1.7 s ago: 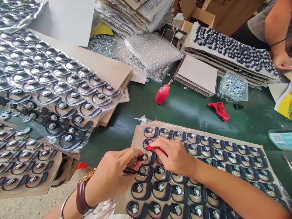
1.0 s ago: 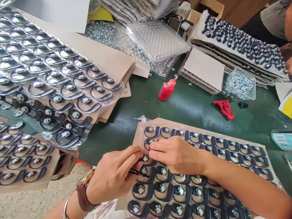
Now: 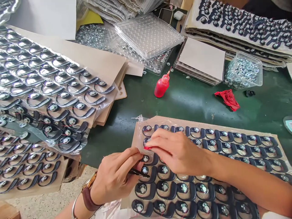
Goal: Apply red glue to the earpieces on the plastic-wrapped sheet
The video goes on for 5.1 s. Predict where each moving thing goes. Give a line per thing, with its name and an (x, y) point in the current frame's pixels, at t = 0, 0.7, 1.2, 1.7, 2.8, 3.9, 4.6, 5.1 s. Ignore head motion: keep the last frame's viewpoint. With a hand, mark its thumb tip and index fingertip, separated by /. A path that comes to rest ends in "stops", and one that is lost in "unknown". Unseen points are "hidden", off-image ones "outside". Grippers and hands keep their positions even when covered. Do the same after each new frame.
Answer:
red glue bottle: (162, 86) (190, 79) (224, 71) (253, 88) (180, 140) (184, 134) (186, 135) (182, 140)
red cloth: (148, 147) (199, 101) stops
black tweezers: (136, 173) (106, 215) (136, 185) hidden (156, 165) (156, 163) (152, 167) (137, 167)
plastic-wrapped cardboard sheet of earpieces: (208, 173) (201, 172) (222, 159) stops
left hand: (133, 165)/(142, 158) (122, 201)/(110, 216) (142, 179)/(126, 196) unknown
right hand: (157, 150)/(147, 150) (161, 87)/(151, 88) (216, 64)/(205, 76) (246, 80)/(226, 88) (165, 147)/(168, 138) (168, 139)/(171, 138) (171, 140)/(173, 136) (166, 151)/(171, 145)

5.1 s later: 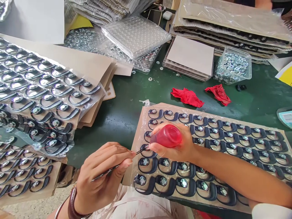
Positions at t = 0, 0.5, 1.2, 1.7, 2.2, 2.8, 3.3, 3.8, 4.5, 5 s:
red glue bottle: (167, 137) (166, 142) (166, 149) (169, 146) (170, 147) (168, 151) (169, 151) (165, 150) (183, 148) (115, 93)
black tweezers: (118, 165) (135, 182) (138, 181) (139, 180) (139, 180) (117, 190) (112, 185) (112, 175) outside (114, 212)
left hand: (126, 160)/(135, 159) (128, 207)/(137, 191) (135, 210)/(141, 192) (134, 207)/(138, 193) (132, 206)/(139, 193) (123, 184)/(133, 183) (123, 178)/(130, 180) (122, 172)/(128, 173) outside (108, 200)/(122, 185)

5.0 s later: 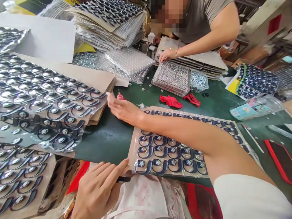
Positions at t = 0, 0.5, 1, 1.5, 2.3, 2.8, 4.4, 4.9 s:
red glue bottle: (120, 97) (123, 104) (123, 104) (123, 104) (123, 104) (123, 104) (123, 104) (133, 89)
red cloth: (171, 102) (170, 99) (146, 157) (151, 152) (152, 150) (155, 149) (128, 91) (133, 92)
black tweezers: (123, 179) (134, 161) (134, 166) (134, 166) (135, 167) (135, 166) (96, 193) (91, 206)
left hand: (118, 173)/(128, 161) (133, 157)/(139, 153) (129, 162)/(138, 158) (129, 163)/(138, 158) (131, 162)/(139, 158) (129, 163)/(139, 157) (95, 187)/(101, 172) unknown
right hand: (126, 105)/(128, 100) (171, 100)/(168, 100) (147, 158)/(148, 157) (149, 154)/(142, 149) (147, 155)/(145, 149) (149, 159)/(146, 145) (132, 93)/(126, 84) (120, 98)/(118, 98)

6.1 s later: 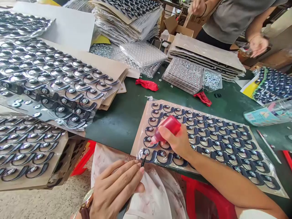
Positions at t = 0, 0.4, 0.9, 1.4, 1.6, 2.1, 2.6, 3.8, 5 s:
red glue bottle: (167, 129) (165, 138) (166, 137) (168, 137) (169, 135) (167, 135) (169, 135) (207, 115) (180, 94)
black tweezers: (142, 163) (142, 163) (143, 162) (143, 162) (143, 162) (143, 162) (141, 161) (128, 169) (169, 104)
left hand: (138, 185)/(143, 172) (139, 185)/(144, 171) (141, 182)/(144, 171) (138, 182)/(143, 171) (136, 183)/(142, 172) (137, 181)/(143, 171) (135, 173)/(142, 167) (132, 163)/(140, 166) (172, 107)/(175, 105)
right hand: (159, 128)/(159, 131) (152, 143)/(155, 137) (153, 140)/(156, 143) (155, 140)/(159, 137) (157, 137)/(159, 134) (155, 137)/(157, 135) (157, 136)/(159, 141) (211, 112)/(196, 113) (176, 90)/(175, 93)

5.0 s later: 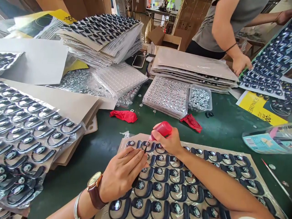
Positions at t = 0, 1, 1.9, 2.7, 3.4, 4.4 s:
red glue bottle: (161, 131) (164, 129) (164, 130) (161, 131) (162, 144) (165, 142)
black tweezers: (142, 158) (143, 157) (139, 159) (129, 145) (140, 168) (142, 167)
left hand: (144, 166)/(150, 158) (144, 165)/(150, 159) (139, 162)/(148, 156) (137, 146)/(141, 144) (140, 184)/(147, 176) (139, 180)/(147, 174)
right hand: (153, 132)/(154, 133) (155, 130)/(156, 134) (155, 129)/(157, 138) (151, 134)/(154, 138) (152, 148)/(154, 144) (155, 143)/(157, 144)

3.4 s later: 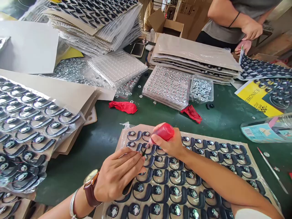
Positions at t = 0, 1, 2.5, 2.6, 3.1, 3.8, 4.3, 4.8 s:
red glue bottle: (162, 133) (165, 131) (164, 133) (163, 133) (165, 138) (162, 145) (164, 143) (164, 143)
black tweezers: (141, 156) (142, 155) (127, 155) (126, 151) (132, 178) (139, 173) (139, 171) (136, 173)
left hand: (141, 170)/(148, 163) (140, 166)/(148, 161) (136, 153)/(142, 152) (135, 150)/(141, 150) (135, 177)/(144, 172) (139, 185)/(145, 177) (137, 184)/(145, 176) (135, 179)/(144, 174)
right hand: (152, 137)/(154, 133) (155, 132)/(156, 134) (153, 135)/(155, 138) (152, 137)/(154, 137) (154, 141)/(156, 142) (150, 149)/(152, 144) (152, 147)/(155, 144) (152, 146)/(155, 150)

